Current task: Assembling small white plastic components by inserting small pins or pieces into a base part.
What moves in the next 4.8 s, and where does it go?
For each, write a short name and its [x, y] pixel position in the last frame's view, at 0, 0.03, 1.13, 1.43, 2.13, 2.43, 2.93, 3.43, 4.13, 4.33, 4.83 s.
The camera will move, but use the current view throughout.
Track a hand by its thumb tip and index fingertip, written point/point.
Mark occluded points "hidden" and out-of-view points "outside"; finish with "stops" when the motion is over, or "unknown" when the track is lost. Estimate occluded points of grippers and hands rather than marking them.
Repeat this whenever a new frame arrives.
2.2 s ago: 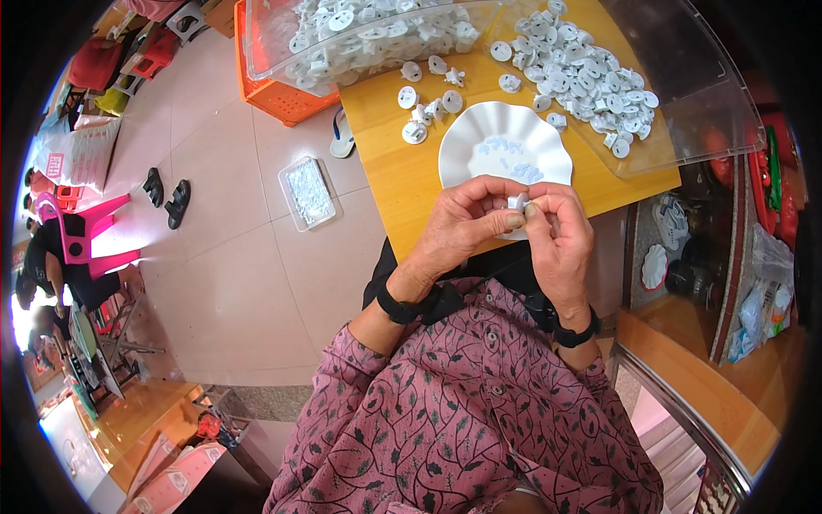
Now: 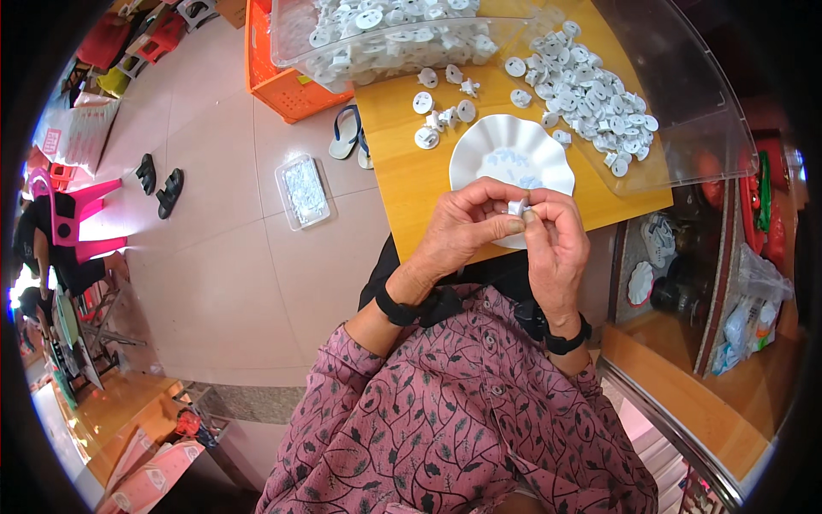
left hand: [519, 223]/[522, 197] [519, 223]/[521, 197] [515, 226]/[518, 196] [516, 223]/[517, 191] [511, 235]/[518, 205] [509, 234]/[516, 203] [506, 235]/[513, 205] [504, 232]/[510, 204] [503, 230]/[509, 201] [502, 230]/[507, 200] [498, 228]/[501, 194]

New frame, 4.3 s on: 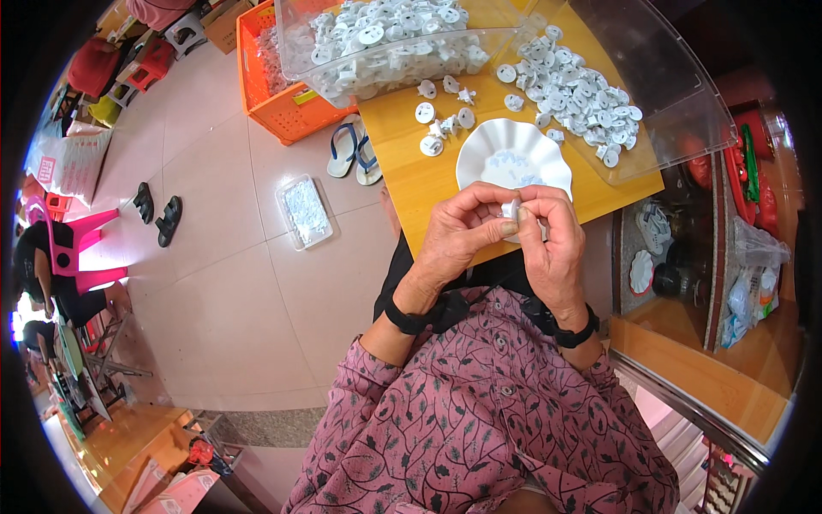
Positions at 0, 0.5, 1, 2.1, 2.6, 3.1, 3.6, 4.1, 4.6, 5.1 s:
left hand: [512, 224]/[514, 196] [508, 223]/[508, 192] [508, 225]/[511, 198] [471, 60]/[460, 47] [516, 195]/[513, 184] [515, 194]/[511, 185] [518, 192]/[510, 182] [518, 195]/[511, 186] stops
right hand: [525, 211]/[528, 208] [527, 212]/[525, 208] [523, 212]/[524, 208] outside/[647, 501] [596, 194]/[596, 184] [543, 213]/[542, 197] [548, 246]/[547, 228] [551, 236]/[557, 231] [548, 245]/[549, 239] [579, 176]/[580, 172]

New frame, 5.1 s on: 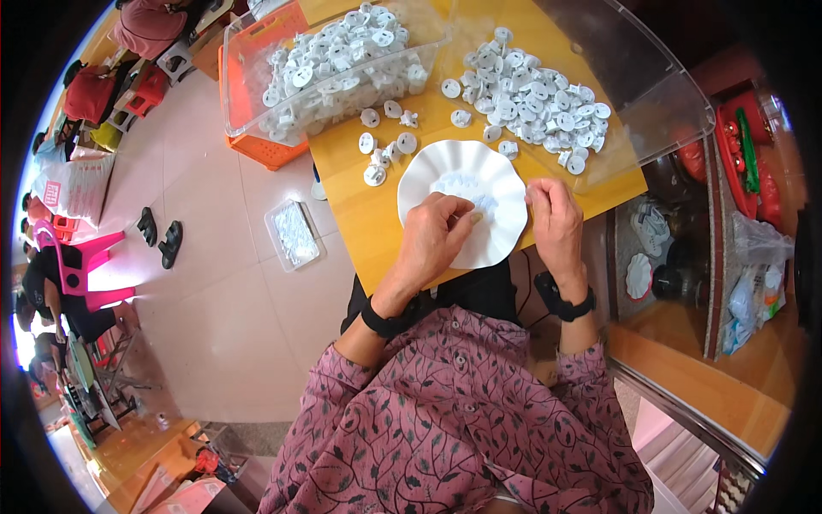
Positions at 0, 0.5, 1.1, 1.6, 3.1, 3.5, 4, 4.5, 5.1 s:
white plastic disc base: [509, 149] [506, 148] [526, 170] [463, 206] [476, 222] [478, 225] [479, 222] [465, 229] hidden
left hand: [472, 217]/[467, 210] [473, 219]/[469, 212] [473, 217]/[472, 203] [467, 206]/[470, 189] [478, 215]/[488, 210] [479, 219]/[490, 216] [479, 220]/[487, 221] [481, 226]/[480, 218] [476, 220]/[479, 218]
right hand: [534, 189]/[537, 184] [517, 151]/[512, 146] [534, 169]/[530, 164] [484, 200]/[480, 191] [495, 209]/[485, 195] [494, 209]/[484, 194] [498, 210]/[486, 198] [490, 212]/[491, 206] [496, 218]/[495, 214]

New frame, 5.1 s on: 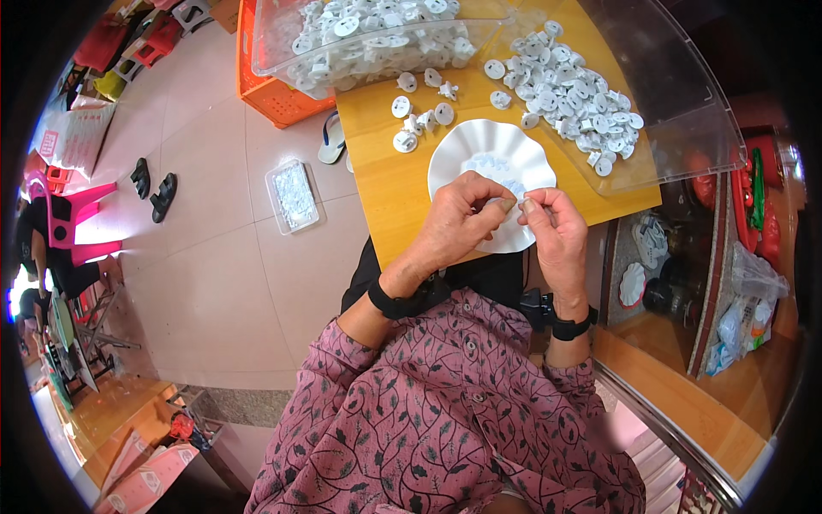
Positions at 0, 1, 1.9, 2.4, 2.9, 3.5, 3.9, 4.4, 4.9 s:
left hand: [507, 204]/[508, 202] [512, 205]/[512, 206] [498, 197]/[506, 182] [504, 215]/[513, 181] [501, 212]/[505, 178] [499, 215]/[505, 180] stops

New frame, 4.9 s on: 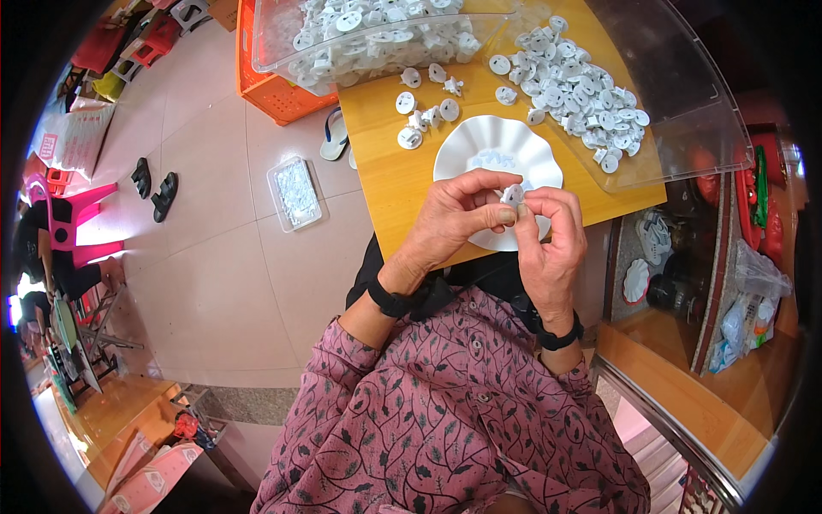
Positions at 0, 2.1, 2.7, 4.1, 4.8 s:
white plastic disc base: [512, 197] [504, 187] [431, 53] hidden hidden
white plastic disc base: [536, 116] [536, 116] [536, 116] [517, 170] [487, 188]
left hand: [511, 214]/[516, 181] [498, 197]/[508, 176] [433, 51]/[436, 51] [487, 179]/[493, 171] [476, 181]/[489, 175]
right hand: [524, 211]/[533, 206] [520, 210]/[517, 197] [548, 196]/[545, 182] [534, 168]/[539, 160] [545, 202]/[545, 195]

